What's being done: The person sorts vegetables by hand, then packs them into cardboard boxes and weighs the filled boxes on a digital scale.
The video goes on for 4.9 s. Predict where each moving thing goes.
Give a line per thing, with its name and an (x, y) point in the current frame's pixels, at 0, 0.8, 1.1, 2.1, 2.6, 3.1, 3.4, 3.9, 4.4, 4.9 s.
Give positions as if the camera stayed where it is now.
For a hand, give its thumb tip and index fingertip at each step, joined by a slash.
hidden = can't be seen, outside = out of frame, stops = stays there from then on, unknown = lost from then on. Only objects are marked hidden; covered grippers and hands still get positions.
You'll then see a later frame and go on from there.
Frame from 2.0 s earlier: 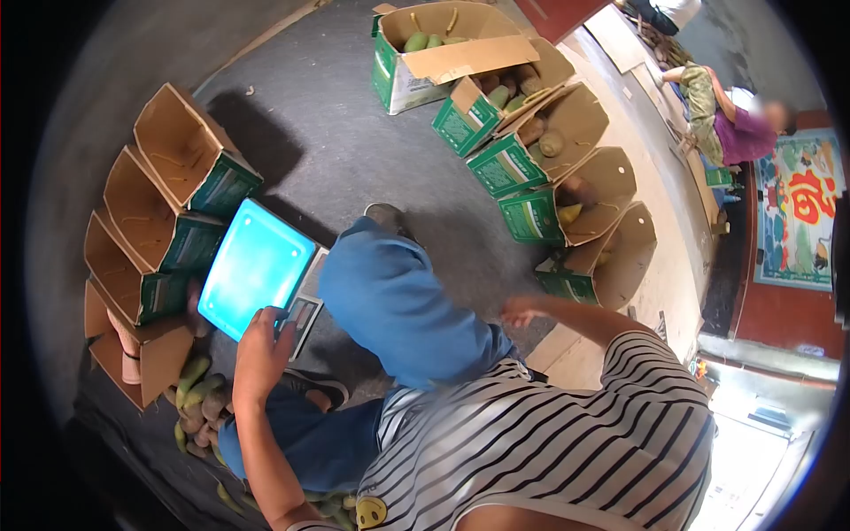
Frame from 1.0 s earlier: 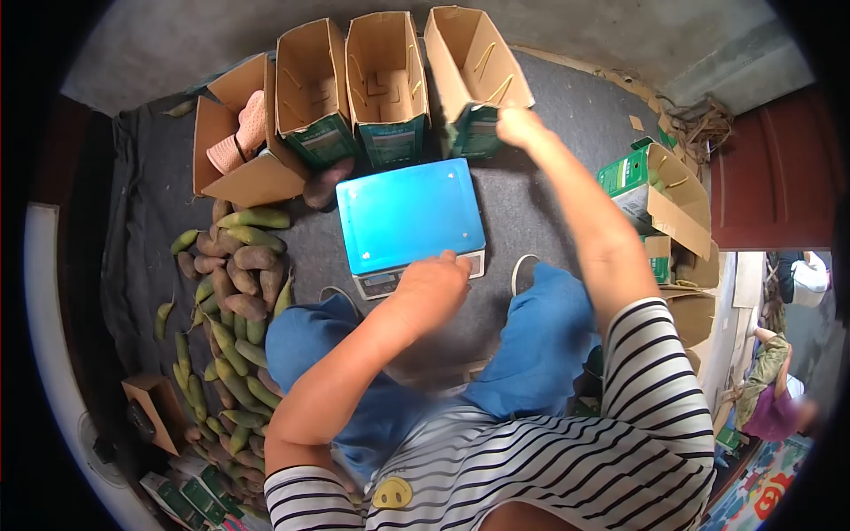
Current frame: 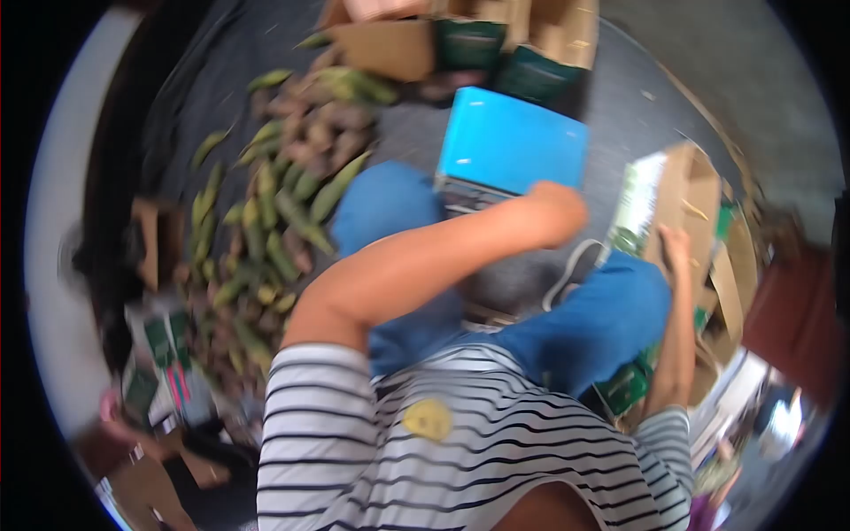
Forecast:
green and white cardboard box: (671, 212) (517, 121) (511, 116) (511, 131) (516, 134) (521, 137) (543, 138) (515, 134) (511, 132) (518, 133)
small yellow-green radish: hidden (244, 304) (244, 304) (244, 304) (259, 289) (288, 215) (467, 63) (519, 156) stops
left hand: (555, 227)/(560, 222) (589, 209)/(594, 200) (612, 181)/(609, 163) (265, 299)/(266, 306) (276, 286)/(277, 287) (283, 229)/(293, 228) (358, 131)/(365, 130) (315, 212)/(309, 211) (257, 276)/(263, 281) (261, 267)/(264, 272)
right hand: (660, 227)/(662, 235) (582, 210)/(580, 190) (576, 212)/(572, 184) (536, 200)/(531, 182) (539, 199)/(536, 183) (546, 199)/(541, 178) (543, 202)/(538, 182) (542, 204)/(542, 193) (541, 200)/(540, 188) (548, 203)/(543, 187)

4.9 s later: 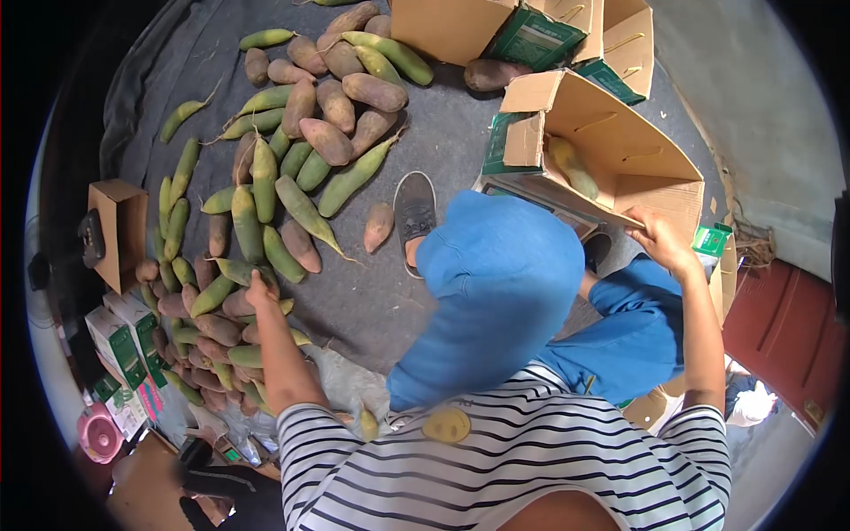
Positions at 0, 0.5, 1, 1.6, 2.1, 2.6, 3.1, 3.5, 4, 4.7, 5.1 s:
green and white cardboard box: (595, 153) (614, 169) (616, 175) (596, 155) (594, 152) (618, 162) (621, 156) (602, 148) (588, 147) (603, 153) (615, 153)
thick green radish with pale tip: (240, 272) (326, 252) (625, 166) (594, 177) stops
long pale green radish with thin root: (304, 212) (304, 212) (304, 212) (304, 212) (307, 214) (335, 146) (590, 149) stops
reddish-brown sweet potato: (300, 244) (300, 244) (300, 244) (300, 244) (300, 244) (300, 244) (300, 244) (297, 240) (307, 240) (322, 235) (320, 234)
left hand: (254, 268)/(256, 273) (327, 270)/(334, 269) (480, 188)/(467, 160) (337, 254)/(323, 254) (345, 236)/(351, 245) (378, 226)/(384, 233) (485, 191)/(454, 198) (331, 257)/(316, 249) (312, 246)/(302, 247) (334, 230)/(334, 242) (330, 221)/(336, 226)

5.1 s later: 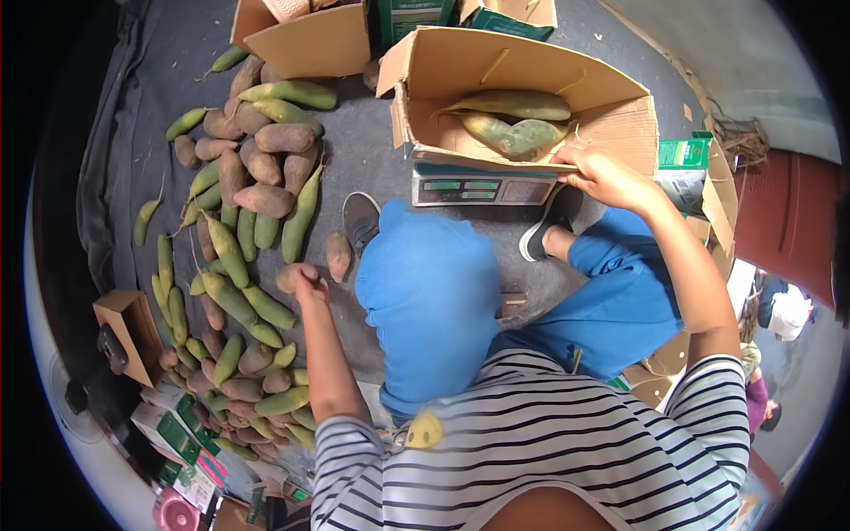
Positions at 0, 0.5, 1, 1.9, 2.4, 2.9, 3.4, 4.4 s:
green and white cardboard box: (518, 106) (534, 108) (502, 111) (511, 101) (536, 112) (537, 107) (505, 106) (536, 112)
reddish-brown sweet potato: (297, 277) (402, 108) (422, 118) (449, 131) stops
thick green radish with yellow tip: (228, 297) (228, 297) (228, 297) (243, 299) (289, 212) (487, 108) stops
light green radish: (268, 307) (268, 307) (268, 307) (268, 307) (268, 307) (268, 307) (273, 293) (318, 271)
left hand: (297, 265)/(304, 268) (396, 175)/(360, 121) (268, 299)/(250, 302) (261, 293)/(268, 300) (308, 266)/(301, 255) (347, 186)/(332, 166) (299, 301)/(284, 308) (318, 283)/(331, 279)

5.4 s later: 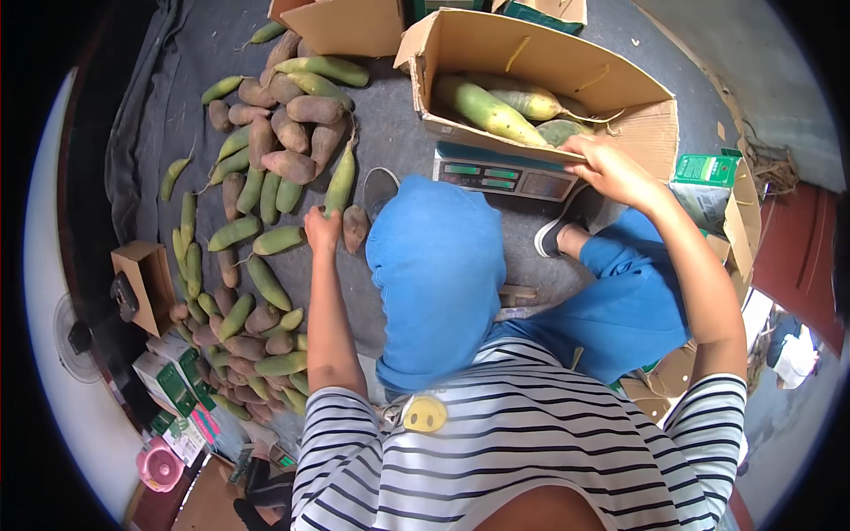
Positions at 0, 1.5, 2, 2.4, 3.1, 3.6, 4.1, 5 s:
green and white cardboard box: (542, 96) (561, 100) (567, 107) (576, 110) (549, 97) (526, 96) (509, 94) (532, 88)
long curved green radish: (340, 182) (550, 92) stops
plump pinkish sweet potato: (288, 166) (288, 166) (288, 166) (288, 166) (288, 166) (288, 166) (288, 166) (334, 145)
left hand: (334, 210)/(319, 209) (431, 139)/(405, 100) (371, 226)/(348, 188) (534, 251)/(524, 200) (527, 214)/(520, 175) (349, 186)/(355, 167) (334, 200)/(312, 192) (353, 172)/(330, 152)
right hand: (570, 169)/(568, 151) (573, 173)/(569, 154) (573, 178)/(570, 145) (593, 180)/(593, 147) (574, 178)/(570, 151) stops

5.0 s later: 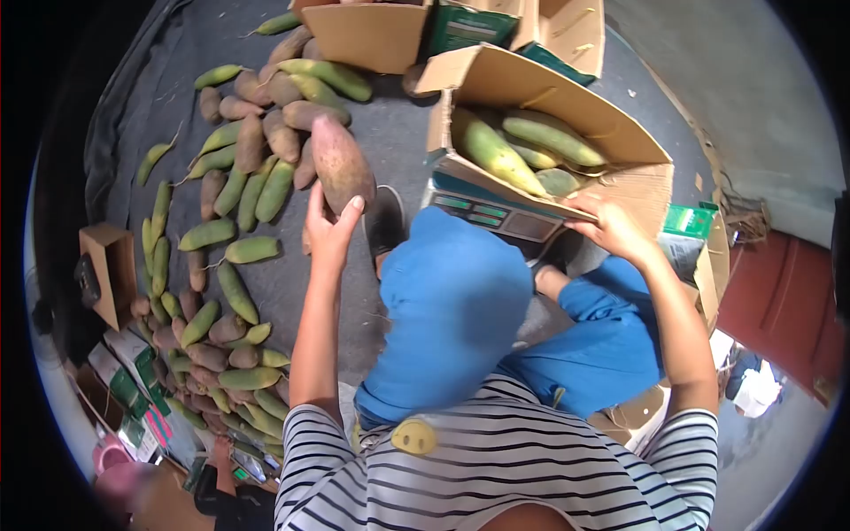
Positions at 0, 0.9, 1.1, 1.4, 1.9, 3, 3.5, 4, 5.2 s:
green and white cardboard box: (547, 139) (587, 166) (596, 170) (593, 173) (600, 178) (575, 166) (569, 157) (582, 161) (615, 180)
plump pinkish sweet potato: (341, 165) (577, 176) (589, 184) (589, 185) hidden (585, 186) (580, 181) (576, 175) (576, 175)
left hand: (360, 198)/(334, 171) (516, 149)/(512, 128) (518, 146)/(512, 127) (529, 158)/(522, 132) (737, 247)/(767, 219) (608, 194)/(609, 163) (607, 201)/(604, 181) (647, 184)/(636, 140) (623, 204)/(621, 168)
right hand: (571, 227)/(568, 206) (592, 230)/(594, 195) (620, 217)/(620, 190) (605, 240)/(608, 211) (610, 244)/(612, 222) (603, 237)/(606, 220) (604, 233)/(608, 222) (608, 245)/(611, 222) (602, 239)/(603, 226)

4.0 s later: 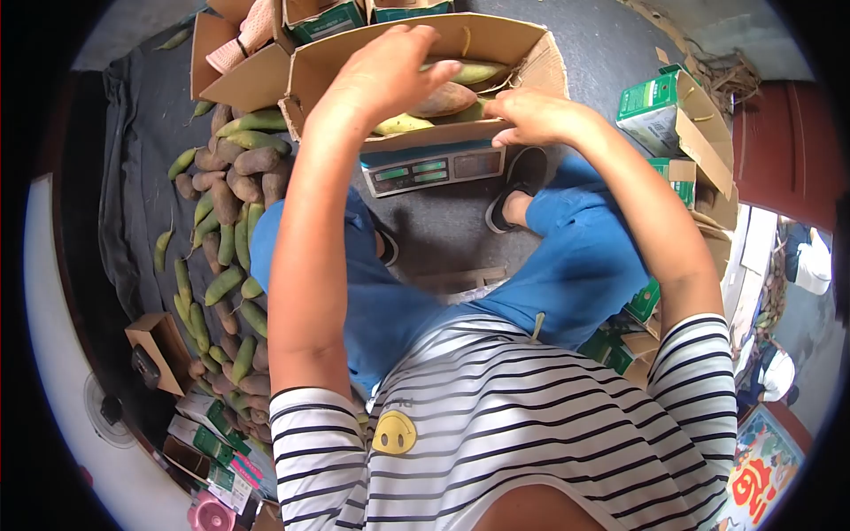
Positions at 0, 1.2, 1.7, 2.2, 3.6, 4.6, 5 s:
green and white cardboard box: (425, 82) (453, 80) (465, 77) (463, 79) (429, 86) stops
left hand: (454, 63)/(429, 33) (454, 95)/(440, 66) (453, 98)/(442, 69) (456, 103)/(447, 72) (307, 91)/(290, 95) (312, 88)/(299, 87) (312, 87)/(299, 88)
right hand: (500, 143)/(497, 120) (493, 141)/(494, 129) (489, 148)/(494, 128) (465, 144)/(463, 124) (548, 73)/(556, 83) (545, 69)/(558, 90) (544, 69)/(558, 92)

